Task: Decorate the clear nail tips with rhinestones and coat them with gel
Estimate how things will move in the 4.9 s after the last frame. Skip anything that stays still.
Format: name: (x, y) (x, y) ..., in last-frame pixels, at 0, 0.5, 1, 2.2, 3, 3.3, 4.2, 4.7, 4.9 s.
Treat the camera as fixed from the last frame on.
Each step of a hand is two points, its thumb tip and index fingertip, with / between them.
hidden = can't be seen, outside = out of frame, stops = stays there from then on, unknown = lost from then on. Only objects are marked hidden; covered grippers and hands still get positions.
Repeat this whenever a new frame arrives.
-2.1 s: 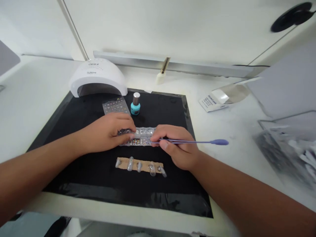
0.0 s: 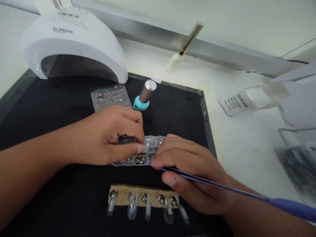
blue tweezers: (227, 188) (227, 189) (228, 190) hidden (216, 188) (226, 196) (227, 200) stops
clear rhinestone organizer box: (142, 151) (142, 151) (142, 151) (131, 152) (131, 149) (137, 149) (145, 140) stops
left hand: (167, 143)/(165, 151) (167, 144)/(165, 151) (166, 144)/(163, 152) (164, 147)/(164, 142) (151, 143)/(155, 142) (147, 160)/(161, 144) (153, 149)/(162, 135) stops
right hand: (183, 175)/(176, 172) (182, 176)/(176, 171) (183, 175)/(176, 173) (224, 231)/(198, 222) (203, 186)/(190, 187) (199, 193)/(190, 194) (183, 188)/(180, 188) (181, 187)/(180, 188) (183, 186)/(182, 190)

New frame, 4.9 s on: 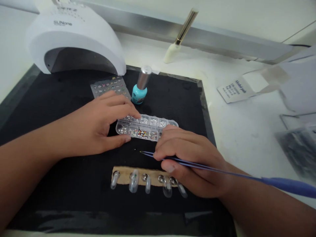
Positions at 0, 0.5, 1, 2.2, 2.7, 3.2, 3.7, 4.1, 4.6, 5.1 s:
blue tweezers: (225, 172) (226, 172) (225, 172) (244, 224) (241, 222) (243, 224) (244, 223) (248, 221) (257, 148) (257, 150)
left hand: (154, 136)/(163, 124) (154, 136)/(163, 123) (153, 135)/(163, 123) (143, 175)/(150, 200) (144, 180)/(149, 199) (147, 177)/(150, 197) (146, 177)/(152, 191) (148, 178)/(151, 193) (152, 190)/(154, 198) (154, 189)/(154, 196)
right hand: (183, 162)/(182, 167) (184, 162)/(181, 166) (183, 162)/(181, 165) (211, 227)/(190, 203) (207, 231)/(188, 205) unknown

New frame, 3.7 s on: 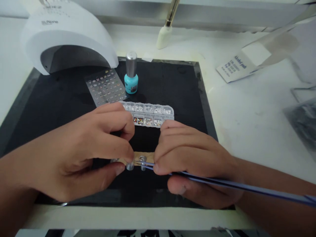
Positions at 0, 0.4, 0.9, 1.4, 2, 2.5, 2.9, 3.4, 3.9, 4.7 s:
blue tweezers: (227, 184) (230, 180) (239, 116) (238, 118) (241, 116) (240, 116) (245, 111) (201, 111) (195, 111) (195, 120)
clear rhinestone organizer box: (144, 115) (144, 115) (144, 115) (144, 115) (144, 115) (144, 115) (141, 115) (131, 116) (130, 117) (136, 121)
left hand: (144, 157)/(150, 169) (145, 158)/(150, 170) (151, 169)/(153, 176) (153, 168)/(154, 174) (150, 168)/(159, 171) (150, 167)/(157, 173) (137, 120)/(139, 109) (145, 111)/(148, 101) (167, 115)/(163, 116) (166, 121)/(166, 126)
right hand: (186, 189)/(180, 177) (193, 186)/(186, 177) (224, 110)/(210, 129) (220, 114)/(206, 132) (226, 112)/(208, 128) (224, 114)/(208, 128) (230, 105)/(210, 122) (215, 106)/(199, 118) (212, 105)/(202, 120) (202, 118)/(196, 132)

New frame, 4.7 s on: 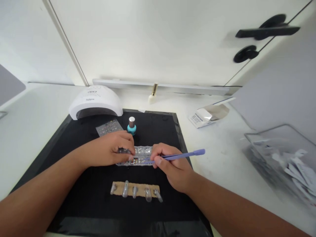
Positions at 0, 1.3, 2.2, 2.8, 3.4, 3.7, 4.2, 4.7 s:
blue tweezers: (174, 157) (166, 152) (164, 153) (170, 152) (186, 165) (181, 162) (179, 161) (179, 162)
clear rhinestone organizer box: (137, 155) (135, 157) (135, 157) (135, 157) (142, 153) (144, 152) stops
turquoise gel polish bottle: (132, 127) (137, 103) (133, 102) (137, 102) stops
left hand: (157, 156)/(157, 159) (166, 111)/(161, 107) (161, 112)/(157, 109) (151, 146)/(152, 143) (160, 152)/(162, 155) stops
right hand: (176, 156)/(175, 165) (177, 151)/(179, 159) (175, 154)/(177, 161) (174, 154)/(173, 161) (169, 161)/(167, 168) (166, 159)/(163, 163) (163, 160)/(162, 162) (164, 162)/(164, 163)

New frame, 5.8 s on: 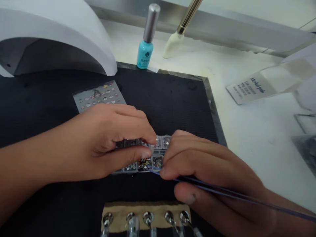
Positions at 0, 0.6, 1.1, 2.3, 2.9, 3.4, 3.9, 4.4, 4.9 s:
clear rhinestone organizer box: (147, 154) (146, 154) (146, 154) (146, 154) (146, 154) (146, 154) (145, 154) (136, 152) (121, 154)
right hand: (192, 190)/(189, 183) (192, 191)/(189, 185) (193, 193)/(188, 184) (191, 191)/(188, 183) (192, 192)/(189, 184) (193, 189)/(188, 181) (192, 187)/(188, 182) (214, 221)/(206, 221) unknown

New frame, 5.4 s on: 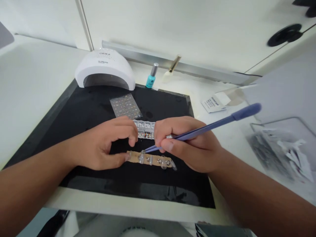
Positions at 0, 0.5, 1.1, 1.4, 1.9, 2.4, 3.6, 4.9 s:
blue tweezers: (202, 130) (203, 129) (202, 134) (202, 136) (201, 137) (201, 137) (201, 119) (199, 110)
left hand: (151, 152)/(156, 151) (155, 157)/(156, 165) (154, 157)/(155, 166) (155, 156)/(156, 166) (155, 156)/(158, 166) (156, 156)/(157, 167) (157, 155)/(150, 165) (150, 121)/(145, 124)
right hand: (183, 142)/(186, 153) (173, 145)/(181, 157) (171, 147)/(181, 157) (172, 148)/(180, 160) (173, 148)/(181, 158) (172, 148)/(179, 157) (189, 128)/(191, 137) (195, 121)/(196, 129)

